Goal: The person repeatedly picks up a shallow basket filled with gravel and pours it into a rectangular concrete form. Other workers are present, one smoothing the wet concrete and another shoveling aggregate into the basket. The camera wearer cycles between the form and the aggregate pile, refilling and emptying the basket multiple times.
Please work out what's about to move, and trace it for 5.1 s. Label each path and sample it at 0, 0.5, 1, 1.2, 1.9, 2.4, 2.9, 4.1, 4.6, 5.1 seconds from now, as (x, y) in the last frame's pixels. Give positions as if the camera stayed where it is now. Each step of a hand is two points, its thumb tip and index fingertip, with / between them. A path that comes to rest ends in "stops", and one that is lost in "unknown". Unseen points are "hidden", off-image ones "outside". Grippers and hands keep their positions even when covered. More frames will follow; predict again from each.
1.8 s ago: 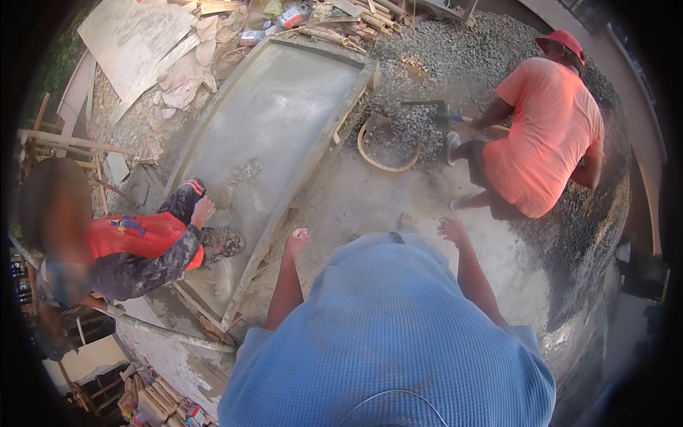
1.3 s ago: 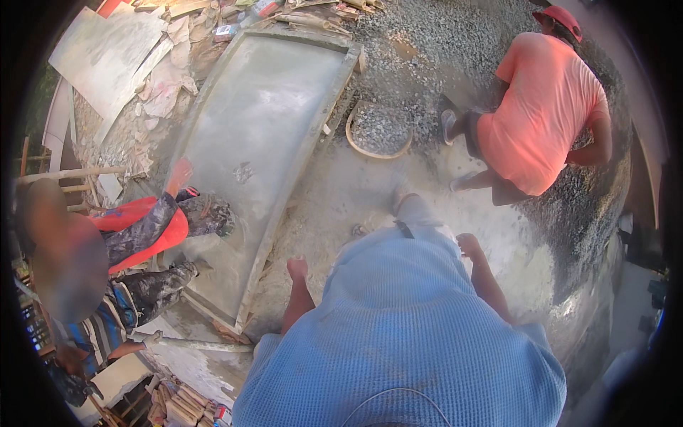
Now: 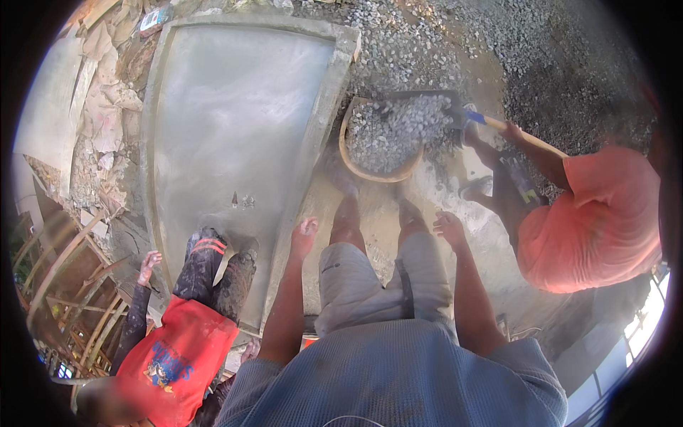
shallow tan scoop basket: (382, 139) (381, 140) (392, 145) (399, 165) (323, 199) (324, 239) (232, 233) (374, 229) (381, 130) (381, 130)
left hand: (315, 222)/(316, 220) (341, 120)/(335, 125) (362, 138)/(367, 151) (355, 162)/(366, 173) (280, 228)/(289, 228) (278, 257)/(287, 258) (204, 262)/(208, 261) (348, 267)/(340, 258) (360, 175)/(349, 177) (313, 334)/(311, 328)
right hand: (441, 216)/(437, 214) (425, 134)/(421, 140) (431, 142)/(426, 145) (449, 156)/(445, 158) (327, 149)/(334, 161) (311, 194)/(320, 204) (201, 204)/(213, 208) (422, 212)/(417, 213) (425, 174)/(426, 168) (406, 290)/(403, 279)

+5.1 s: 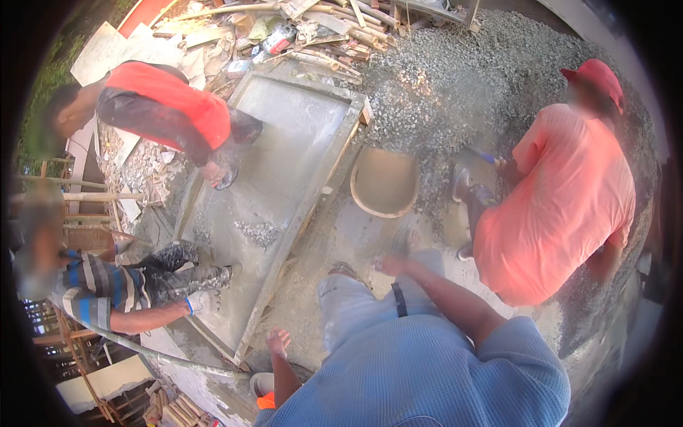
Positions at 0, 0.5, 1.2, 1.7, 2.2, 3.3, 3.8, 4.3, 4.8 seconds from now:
shallow tan scoop basket: (385, 181) (385, 181) (385, 181) (385, 181) (385, 181) (385, 181) (385, 181) (381, 180) (379, 162)
left hand: (278, 329)/(279, 326) (280, 272)/(284, 267) (301, 287)/(304, 286) (304, 311)/(306, 311) (298, 297)/(301, 296) (313, 295)/(311, 299) (349, 178)/(342, 181) (357, 162)/(357, 171) (342, 157)/(346, 168)
right hand: (373, 267)/(373, 263) (435, 342)/(437, 342) (439, 333)/(436, 332) (437, 319)/(437, 317) (432, 322)/(431, 321) (404, 208)/(401, 206) (425, 201)/(422, 204) (412, 176)/(408, 184) (438, 149)/(434, 158)

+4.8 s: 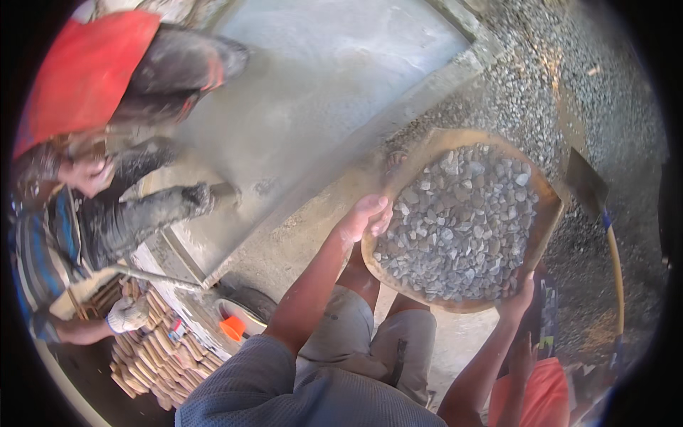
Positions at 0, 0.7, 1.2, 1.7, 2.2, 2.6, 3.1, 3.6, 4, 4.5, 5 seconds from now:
shallow tan scoop basket: (459, 222) (266, 331) (216, 311) (218, 300) (175, 270) (190, 308) (304, 354) (373, 291) (425, 195) (442, 190) (442, 190)
left hand: (408, 200)/(403, 223) (231, 333)/(243, 344) (200, 321)/(203, 323) (203, 295)/(205, 298) (158, 271)/(161, 270) (183, 312)/(185, 309) (287, 361)/(286, 354) (334, 293)/(335, 285) (387, 181)/(387, 175) (336, 258)/(334, 254) (264, 324)/(267, 318)
right hand: (542, 272)/(527, 270) (270, 303)/(281, 303) (208, 278)/(213, 285) (211, 281)/(218, 288) (169, 252)/(172, 254) (180, 290)/(183, 287) (345, 371)/(355, 363) (404, 318)/(407, 308) (451, 228)/(450, 225) (415, 307)/(417, 303) (439, 380)/(441, 373)

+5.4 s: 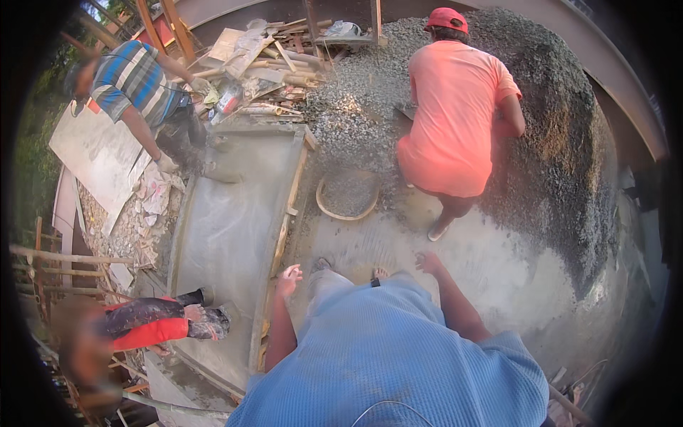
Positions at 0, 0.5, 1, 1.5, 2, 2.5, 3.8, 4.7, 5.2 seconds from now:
shallow tan scoop basket: (348, 193) (348, 193) (348, 193) (348, 193) (348, 193) (348, 193) (347, 194) (314, 176) (276, 261)
left hand: (296, 271)/(299, 268) (272, 275)/(275, 276) (266, 277)/(269, 277) (260, 295)/(263, 294) (265, 270)/(266, 279) (260, 282)/(263, 287) (318, 177)/(319, 183) (276, 185)/(282, 189) (248, 282)/(256, 283)
right hand: (419, 260)/(417, 258) (438, 286)/(438, 285) (381, 283)/(381, 281) (406, 279)/(405, 279) (395, 281)/(395, 281) (394, 282)/(395, 281) (382, 185)/(380, 191) (334, 137)/(333, 144) (274, 224)/(277, 230)

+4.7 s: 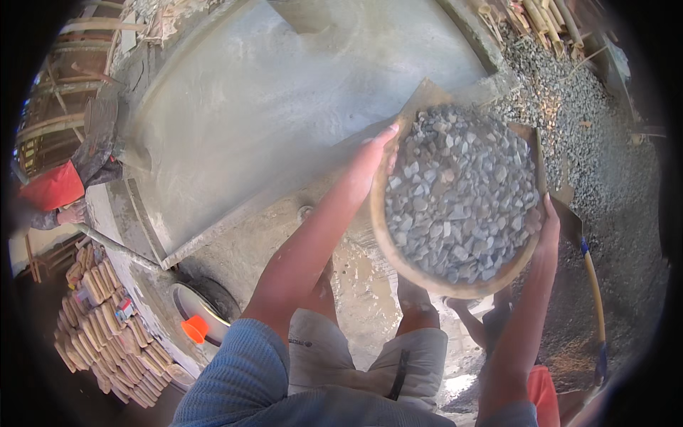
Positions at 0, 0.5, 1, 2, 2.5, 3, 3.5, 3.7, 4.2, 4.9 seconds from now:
shallow tan scoop basket: (459, 192) (281, 209) (187, 266) (188, 172) (382, 266) (449, 201) stops
left hand: (395, 130)/(397, 148) (220, 201)/(231, 209) (160, 268)/(167, 274) (151, 190)/(156, 189) (319, 291)/(319, 278) (379, 281)/(378, 274) (228, 328)/(227, 328) (239, 325)/(238, 324) (241, 327)/(244, 327) (214, 310)/(217, 305)
right hand: (543, 197)/(533, 203) (325, 173)/(321, 187) (190, 228)/(193, 237) (186, 121)/(185, 126) (423, 293)/(421, 297) (442, 309)/(444, 302) (426, 378)/(422, 369) (408, 386)/(406, 379) (387, 403)/(388, 394) (402, 389)/(403, 380)

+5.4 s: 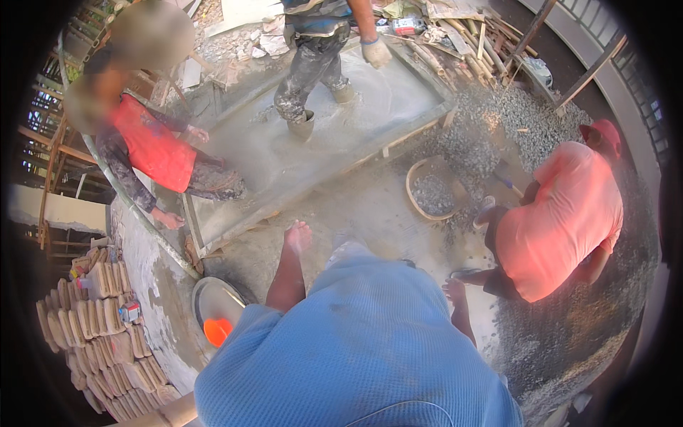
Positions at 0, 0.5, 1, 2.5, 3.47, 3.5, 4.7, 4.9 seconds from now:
shallow tan scoop basket: (435, 189) (435, 189) (435, 189) (435, 176) (382, 71) (379, 74) (449, 159) (449, 159)
left hand: (295, 220)/(304, 223) (302, 205)/(306, 209) (371, 120)/(368, 123) (423, 162)/(419, 163) (354, 68)/(355, 70) (349, 67)/(350, 70) (409, 161)/(407, 157) (387, 171)/(386, 170)
right hand: (449, 281)/(446, 280) (452, 269)/(448, 269) (461, 209)/(456, 212) (453, 197)/(447, 200) (407, 57)/(407, 61) (404, 56)/(403, 61) (453, 196)/(458, 200) (451, 210)/(451, 212)

